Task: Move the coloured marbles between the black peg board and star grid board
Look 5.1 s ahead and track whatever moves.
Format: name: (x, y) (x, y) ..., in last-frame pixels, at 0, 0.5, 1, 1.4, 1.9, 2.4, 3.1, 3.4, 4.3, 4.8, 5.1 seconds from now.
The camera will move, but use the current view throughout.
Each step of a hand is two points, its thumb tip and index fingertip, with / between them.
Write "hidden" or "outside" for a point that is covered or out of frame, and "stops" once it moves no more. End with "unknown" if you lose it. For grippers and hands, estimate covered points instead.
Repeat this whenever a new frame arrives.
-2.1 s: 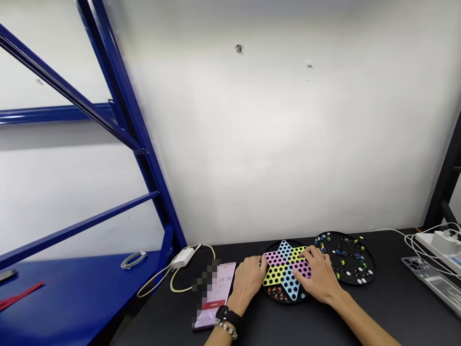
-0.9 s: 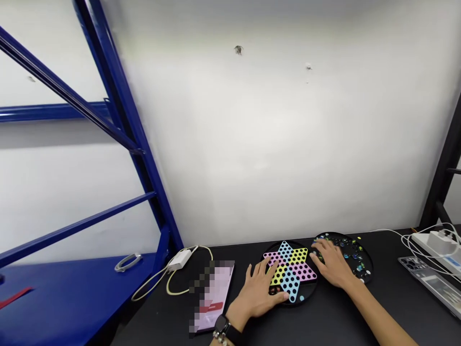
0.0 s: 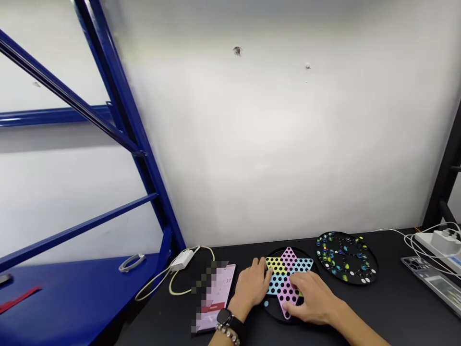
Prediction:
handful of red marbles: (285, 295) (296, 296) (307, 298) hidden hidden hidden hidden hidden hidden hidden (355, 241)
left hand: (269, 267)/(266, 268) (265, 259)/(261, 279) (305, 280)/(306, 277) (288, 270)/(289, 260) (286, 289)/(290, 272) (286, 285)/(291, 276) (285, 286)/(291, 277) (285, 282)/(290, 275) stops
right hand: (287, 302)/(296, 297) (288, 290)/(298, 292) (297, 256)/(295, 284) (322, 243)/(331, 257) (296, 279)/(292, 271) (291, 285)/(287, 281) (291, 286)/(287, 283) (310, 261)/(306, 258) (333, 254)/(331, 254) (333, 250)/(334, 254) (349, 232)/(348, 234)

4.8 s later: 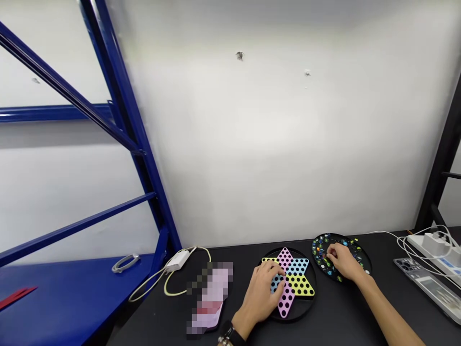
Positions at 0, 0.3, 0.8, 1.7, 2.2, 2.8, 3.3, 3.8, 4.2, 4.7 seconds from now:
handful of red marbles: hidden (350, 243) hidden hidden (329, 255) (320, 266) (311, 276) stops
right hand: (328, 252)/(330, 255) (345, 234)/(343, 235) (332, 250)/(332, 251) (322, 246)/(326, 253) (323, 235)/(324, 250) (295, 263)/(301, 275) (333, 259)/(335, 262) (345, 270)/(346, 273) (307, 272)/(307, 279) (334, 249)/(331, 245)

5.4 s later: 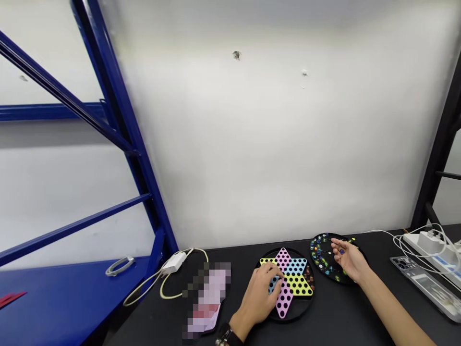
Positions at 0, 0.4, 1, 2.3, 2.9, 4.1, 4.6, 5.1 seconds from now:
left hand: (279, 280)/(284, 281) (278, 281)/(283, 282) (278, 281)/(283, 281) (276, 273)/(281, 274) (274, 237)/(270, 240) (296, 275)/(296, 274) (295, 276)/(296, 274) (290, 261)/(295, 256)
right hand: (337, 242)/(333, 240) (317, 255)/(320, 254) (333, 233)/(331, 234) (321, 233)/(322, 239) (323, 231)/(323, 238) (325, 230)/(320, 237) (311, 246)/(312, 249) (290, 244)/(288, 260)

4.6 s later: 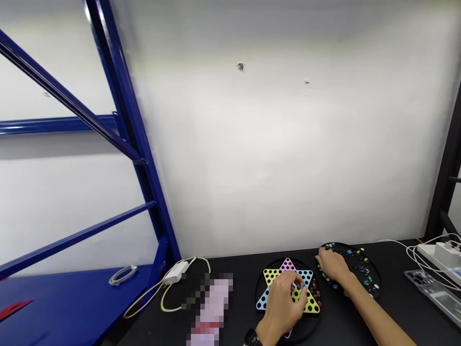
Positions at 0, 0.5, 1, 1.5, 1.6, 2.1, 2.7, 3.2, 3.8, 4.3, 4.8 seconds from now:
star grid board in round black base: (288, 295) (288, 295) (288, 295) (289, 296) (291, 299) (298, 314) (298, 314) (291, 309) (287, 305) stops
handful of dark blue marbles: hidden (301, 277) (324, 266) (345, 255) (349, 253) hidden hidden (303, 274) stops
left hand: (302, 289)/(302, 288) (296, 273)/(301, 268) (297, 280)/(301, 267) (301, 292)/(300, 279) (303, 297)/(302, 285) (308, 303)/(309, 301) (308, 303)/(308, 302) (292, 290)/(299, 292) (290, 286)/(295, 288) stops
right hand: (318, 255)/(319, 259) (296, 254)/(294, 272) (349, 252)/(354, 261) (346, 245)/(353, 256) (342, 237)/(343, 250) (302, 272)/(307, 284) (308, 277)/(307, 281) (346, 258)/(351, 265) (366, 285)/(363, 280) (337, 257)/(334, 261) (341, 283)/(341, 281)

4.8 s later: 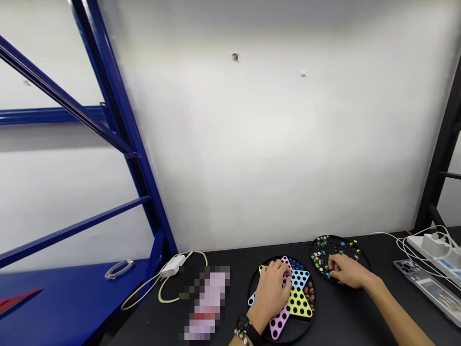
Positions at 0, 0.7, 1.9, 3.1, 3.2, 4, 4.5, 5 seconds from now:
handful of light blue marbles: hidden hidden (329, 248) (352, 242) (350, 242) (317, 254) (309, 277) (299, 304)
left hand: (285, 277)/(290, 278) (286, 277)/(290, 277) (285, 277)/(289, 278) (285, 277)/(289, 278) (284, 277)/(289, 278) (272, 259)/(275, 264) (274, 262)/(277, 266) (275, 262)/(278, 265)
right hand: (333, 273)/(334, 271) (329, 276)/(332, 277) (326, 234)/(325, 244) (348, 229)/(346, 235) (346, 233)/(345, 240) (315, 240)/(320, 254) (273, 319)/(276, 322) (274, 324)/(279, 325)

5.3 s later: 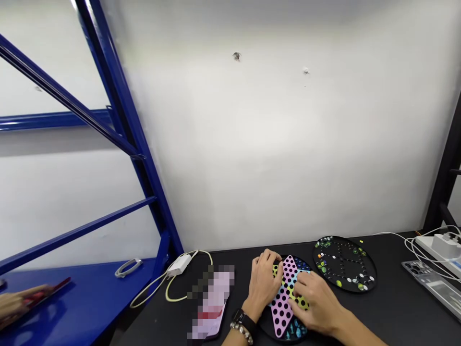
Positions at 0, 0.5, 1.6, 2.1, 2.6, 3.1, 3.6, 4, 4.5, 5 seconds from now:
right hand: (292, 297)/(298, 300) (356, 282)/(355, 276) (319, 237)/(325, 237) (325, 240)/(325, 240) (326, 236)/(328, 236) (328, 223)/(328, 226) (333, 222)/(330, 226) (324, 231)/(331, 237) (332, 251)/(340, 256) (323, 240)/(325, 244)

